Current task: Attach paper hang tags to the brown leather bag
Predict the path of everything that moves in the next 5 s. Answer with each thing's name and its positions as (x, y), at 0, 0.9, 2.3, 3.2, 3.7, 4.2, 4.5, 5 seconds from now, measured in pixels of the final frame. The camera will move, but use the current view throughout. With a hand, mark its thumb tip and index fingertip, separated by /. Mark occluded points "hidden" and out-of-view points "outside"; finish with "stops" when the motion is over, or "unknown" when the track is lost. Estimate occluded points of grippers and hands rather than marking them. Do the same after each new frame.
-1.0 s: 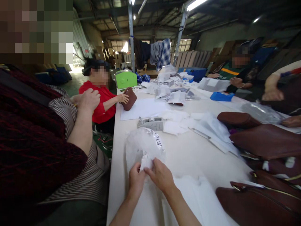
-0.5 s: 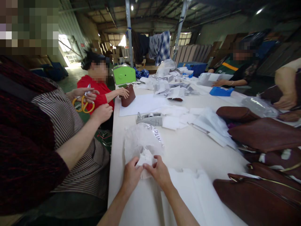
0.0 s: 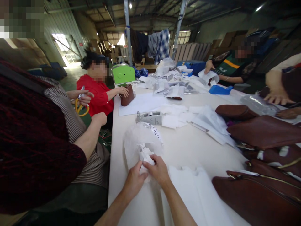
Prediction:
translucent plastic bag: (142, 142) (143, 142) (145, 145) (144, 150) (143, 154) (156, 176) stops
stack of paper hang tags: (147, 163) (159, 177) (158, 209) (170, 175) outside hidden hidden hidden
left hand: (145, 175)/(147, 168) (146, 154)/(150, 154) (150, 155)/(150, 153) unknown
right hand: (145, 162)/(148, 159) (156, 171)/(154, 166) (160, 201)/(154, 190) (174, 164)/(172, 165) outside unknown

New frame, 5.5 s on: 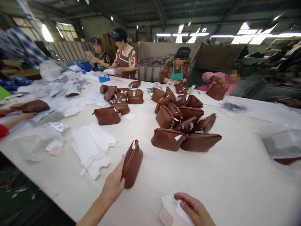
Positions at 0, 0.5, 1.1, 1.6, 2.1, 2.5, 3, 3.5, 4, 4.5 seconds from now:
paper hang tag with string: (182, 216) outside outside outside (158, 206) (157, 200) (159, 204) (162, 197) (160, 195) (160, 195)
brown leather bag with gold clasp: (132, 164) (121, 192) (117, 190) (117, 190) (117, 190) (117, 190) (119, 190) (122, 187) (124, 187) (124, 190)
left hand: (119, 179)/(123, 157) (97, 191)/(115, 175) (158, 209)/(161, 217) (162, 213)/(157, 200) (161, 211)/(156, 213) (155, 210)/(156, 219) (137, 200)/(144, 189) (142, 184)/(144, 187) (145, 185)/(148, 193) (147, 184)/(143, 190)
right hand: (178, 200)/(174, 198) (172, 208)/(165, 202) (164, 224)/(154, 223) outside/(162, 222) (168, 212)/(161, 208) (158, 219)/(154, 205) (149, 202)/(148, 209) (148, 197)/(147, 203) (145, 201)/(144, 196) (143, 201)/(141, 194)

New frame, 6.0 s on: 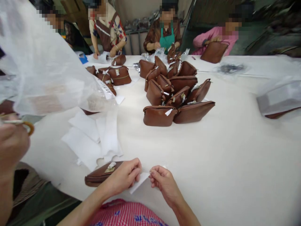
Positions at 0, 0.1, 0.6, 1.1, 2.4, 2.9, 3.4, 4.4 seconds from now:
paper hang tag with string: (140, 182) (140, 183) (140, 178) (140, 176) (137, 179) (137, 179) (137, 178) (140, 174)
left hand: (140, 170)/(140, 176) (140, 173)/(140, 179) (137, 172)/(138, 169) (138, 170)/(137, 171) (136, 167)/(136, 166) (136, 166)/(137, 166) (136, 165)/(137, 165) (138, 167)/(139, 167)
right hand: (151, 169)/(150, 174) (149, 169)/(148, 175) (143, 170)/(143, 174) (143, 167)/(143, 172) (140, 164)/(140, 171) stops

